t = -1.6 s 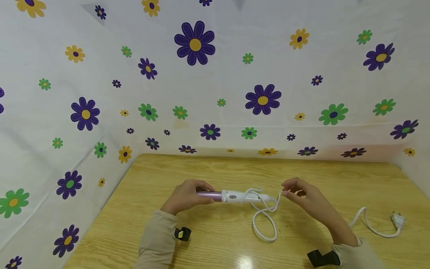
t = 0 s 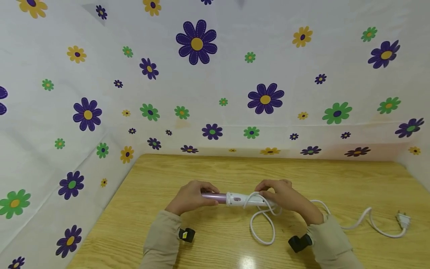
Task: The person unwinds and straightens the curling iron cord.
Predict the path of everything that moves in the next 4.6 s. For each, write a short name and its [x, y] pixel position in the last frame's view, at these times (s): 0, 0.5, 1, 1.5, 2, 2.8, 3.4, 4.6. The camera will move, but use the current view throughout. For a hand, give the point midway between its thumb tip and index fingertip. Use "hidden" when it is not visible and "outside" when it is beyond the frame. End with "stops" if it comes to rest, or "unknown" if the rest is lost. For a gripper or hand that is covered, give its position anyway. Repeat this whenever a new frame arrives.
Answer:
white and purple curling iron: [237, 200] [235, 196] [233, 193] [230, 189] [232, 194] [217, 191] [217, 195] [221, 196]
white power cord with plug: [272, 210] [270, 209] [274, 205] [279, 205] [289, 197] [313, 188] [308, 191] [300, 188]
left hand: [220, 197] [218, 194] [215, 192] [212, 189] [214, 192] [202, 192] [201, 195] [227, 191]
right hand: [258, 191] [264, 192] [275, 195] [281, 199] [290, 188] [321, 188] [313, 193] [321, 190]

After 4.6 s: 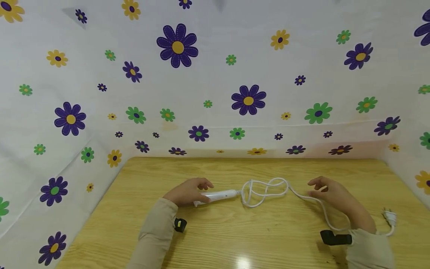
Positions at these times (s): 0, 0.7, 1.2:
white and purple curling iron: [208, 197] [201, 194] [175, 191]
left hand: [214, 192] [205, 193] [181, 190]
right hand: [305, 188] [314, 192] [335, 190]

